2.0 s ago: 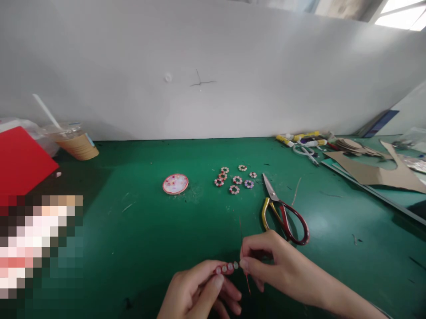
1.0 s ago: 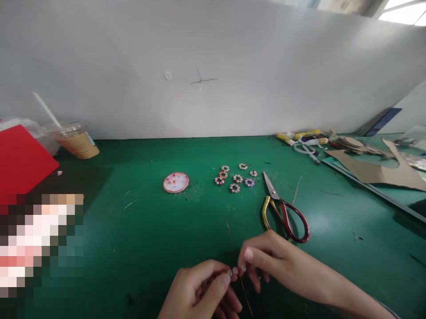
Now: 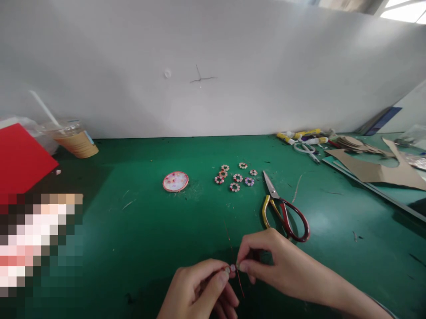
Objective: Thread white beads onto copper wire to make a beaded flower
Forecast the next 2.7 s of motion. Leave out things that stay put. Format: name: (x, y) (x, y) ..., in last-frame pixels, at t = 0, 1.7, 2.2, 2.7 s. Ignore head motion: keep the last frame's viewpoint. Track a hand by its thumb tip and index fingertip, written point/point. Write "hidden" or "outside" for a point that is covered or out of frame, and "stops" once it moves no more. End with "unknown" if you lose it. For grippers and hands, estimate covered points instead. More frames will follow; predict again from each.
copper wire strung with white beads: (232, 269) (233, 283) (229, 270) (226, 266)
right hand: (240, 266)/(239, 274) (244, 270)/(246, 281) (254, 253)/(248, 258) (246, 255)/(249, 268)

